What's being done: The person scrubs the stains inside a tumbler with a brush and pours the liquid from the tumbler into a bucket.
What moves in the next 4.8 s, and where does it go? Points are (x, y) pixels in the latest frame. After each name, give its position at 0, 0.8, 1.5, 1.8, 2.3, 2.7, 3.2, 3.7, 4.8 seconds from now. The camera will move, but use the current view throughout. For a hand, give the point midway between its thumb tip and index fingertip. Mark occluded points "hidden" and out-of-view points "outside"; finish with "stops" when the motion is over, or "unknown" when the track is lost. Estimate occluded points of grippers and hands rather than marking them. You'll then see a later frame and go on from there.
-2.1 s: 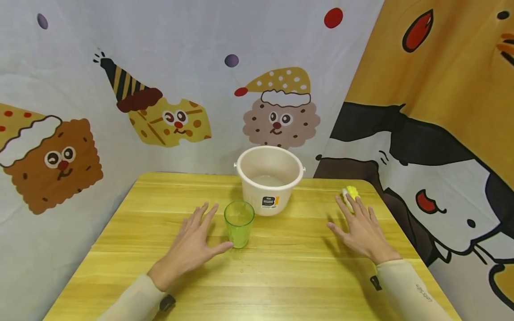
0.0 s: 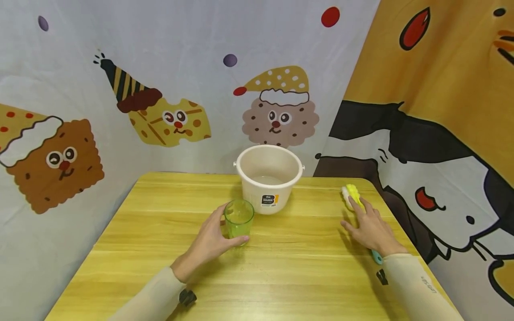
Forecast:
yellow and white sponge brush with light blue handle: (362, 218) (362, 218) (361, 219) (361, 219) (361, 218) (362, 217) (363, 213) (360, 210) (342, 198)
right hand: (347, 210) (358, 214) (365, 218) (365, 222) (365, 225) (367, 222) (369, 216) (365, 212) (347, 201)

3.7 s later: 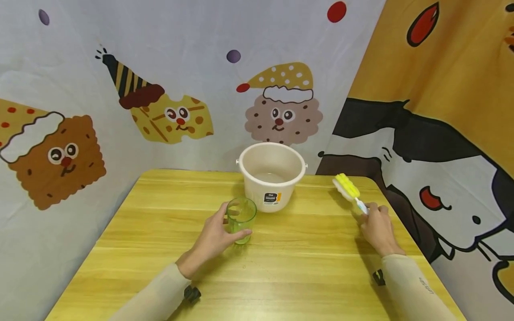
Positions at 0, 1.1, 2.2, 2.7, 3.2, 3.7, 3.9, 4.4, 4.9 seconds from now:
yellow and white sponge brush with light blue handle: (364, 209) (346, 197) (335, 191) (323, 192) (310, 197) (303, 200) (301, 201) (297, 201) (296, 201)
right hand: (368, 211) (351, 200) (338, 193) (325, 196) (313, 201) (308, 203) (306, 204) (303, 204) (301, 204)

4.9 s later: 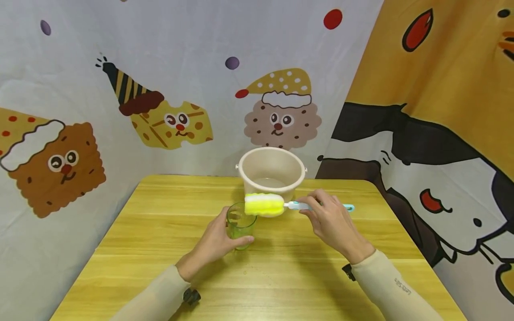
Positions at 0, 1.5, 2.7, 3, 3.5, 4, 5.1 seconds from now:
yellow and white sponge brush with light blue handle: (296, 205) (286, 202) (274, 196) (269, 194) (259, 194) (252, 197) (247, 205)
right hand: (301, 208) (290, 203) (278, 192) (273, 192) (262, 191) (256, 197) (248, 207)

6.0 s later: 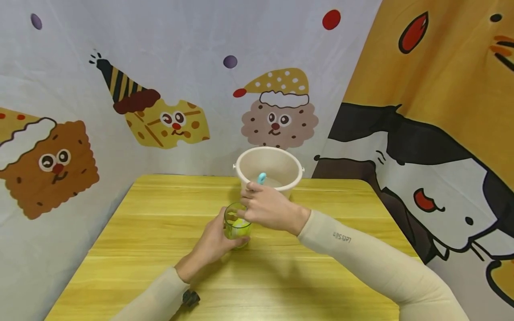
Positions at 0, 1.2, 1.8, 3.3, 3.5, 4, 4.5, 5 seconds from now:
yellow and white sponge brush with light blue handle: (248, 208) (250, 198) (250, 191) (252, 194) (253, 194) (251, 198) stops
right hand: (246, 211) (252, 203) (253, 194) (257, 197) (257, 199) (254, 204) stops

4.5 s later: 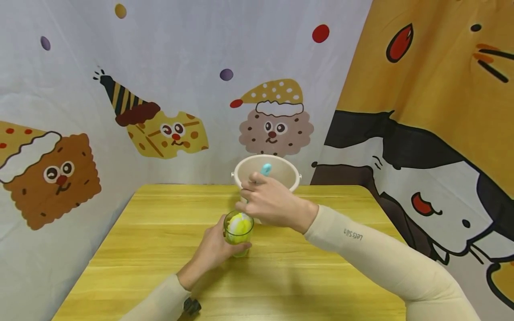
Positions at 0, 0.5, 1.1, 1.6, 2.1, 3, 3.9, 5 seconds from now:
yellow and white sponge brush with light blue handle: (248, 203) (248, 204) (248, 204) (247, 205) (243, 207) (239, 208) (241, 209) (241, 205)
right hand: (249, 207) (249, 206) (249, 208) (248, 210) (243, 211) (237, 208) (241, 216) (239, 210)

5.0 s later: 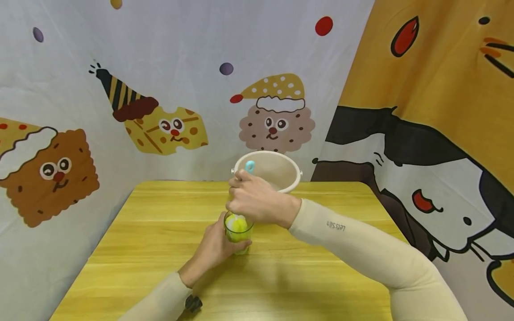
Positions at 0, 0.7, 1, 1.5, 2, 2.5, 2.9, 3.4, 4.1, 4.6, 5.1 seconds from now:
yellow and white sponge brush with light blue handle: (242, 202) (248, 195) (253, 196) (256, 202) (253, 205) (250, 206) (248, 208) (246, 210) (243, 211) (245, 212) (247, 211)
right hand: (239, 208) (248, 198) (254, 197) (257, 205) (254, 209) (251, 209) (249, 211) (247, 213) (242, 217) (243, 216) (246, 215)

